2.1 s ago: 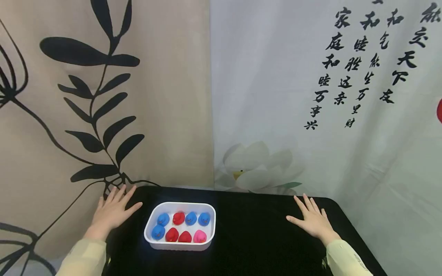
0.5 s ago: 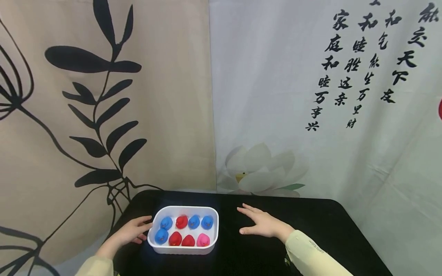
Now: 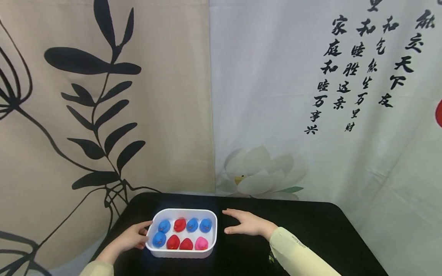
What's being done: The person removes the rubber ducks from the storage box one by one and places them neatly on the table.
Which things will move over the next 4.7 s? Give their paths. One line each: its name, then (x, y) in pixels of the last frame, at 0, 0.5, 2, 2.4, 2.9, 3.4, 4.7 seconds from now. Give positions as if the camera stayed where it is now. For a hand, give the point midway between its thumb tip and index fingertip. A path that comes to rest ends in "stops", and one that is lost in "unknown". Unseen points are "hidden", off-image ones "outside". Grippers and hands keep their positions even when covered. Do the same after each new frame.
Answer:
pink rubber duck: (201, 244) (201, 244) (201, 244) (201, 244) (202, 244) (202, 244) (204, 231)
right hand: (220, 219) (207, 224) (192, 236) (193, 241) (196, 245) (195, 245) (198, 228)

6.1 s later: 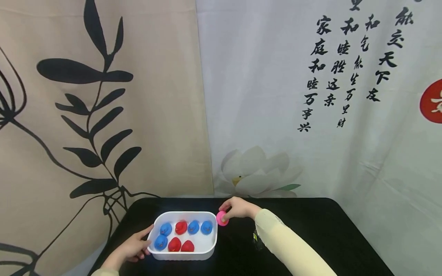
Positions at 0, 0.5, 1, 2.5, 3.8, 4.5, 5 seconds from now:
pink rubber duck: (222, 219) (231, 217) (237, 221) (240, 226) stops
right hand: (217, 215) (226, 213) (231, 217) (234, 222) stops

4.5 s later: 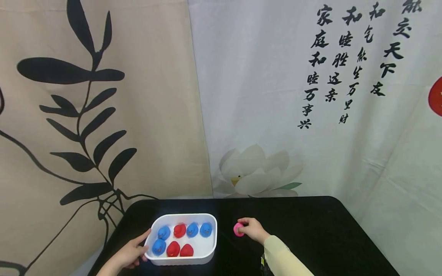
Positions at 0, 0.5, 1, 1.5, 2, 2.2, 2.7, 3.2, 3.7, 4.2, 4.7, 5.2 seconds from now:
blue rubber duck: (206, 230) (206, 230) (206, 230) (206, 230) (206, 230) (206, 230) (206, 230) (206, 230) (198, 233) (197, 235) (197, 232) (197, 226)
right hand: (233, 225) (234, 222) (231, 213) (216, 209) (203, 213) (200, 218) (192, 222) (193, 226) (195, 233) (193, 234) (192, 231) (191, 224)

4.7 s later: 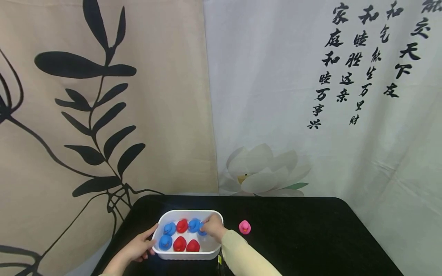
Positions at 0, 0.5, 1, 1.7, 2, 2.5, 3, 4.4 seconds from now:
blue rubber duck: (203, 228) (203, 223) (203, 220) (211, 216) (215, 216) (228, 214) (242, 219) (264, 217)
left hand: (153, 233) (153, 234) (152, 234) (152, 234) (152, 234) (153, 234) (151, 251) (153, 245)
right hand: (198, 228) (198, 221) (200, 217) (209, 215) (213, 214) (225, 211) (238, 217) (260, 213)

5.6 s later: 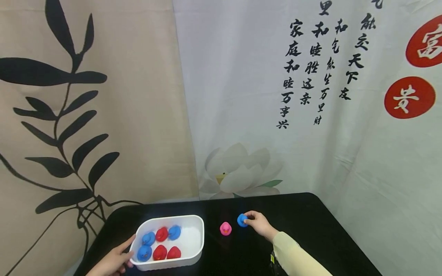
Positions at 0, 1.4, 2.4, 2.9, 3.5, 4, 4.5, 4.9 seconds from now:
right hand: (240, 218) (237, 224) (238, 226) (241, 225) (227, 218) (212, 219) (198, 220) (184, 228)

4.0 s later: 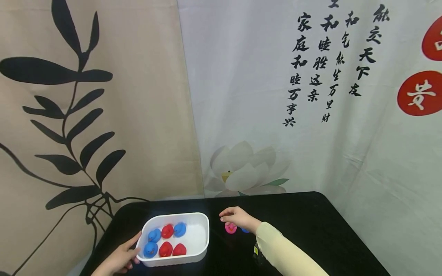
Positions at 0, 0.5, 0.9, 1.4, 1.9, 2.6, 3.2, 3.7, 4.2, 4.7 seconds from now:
red rubber duck: (180, 250) (180, 250) (180, 250) (180, 250) (180, 250) (180, 250) (180, 251) (179, 250) (180, 245) (184, 237)
right hand: (216, 217) (203, 218) (188, 226) (177, 237) (174, 243) (173, 248) (172, 252) (172, 251) (174, 243) (179, 234)

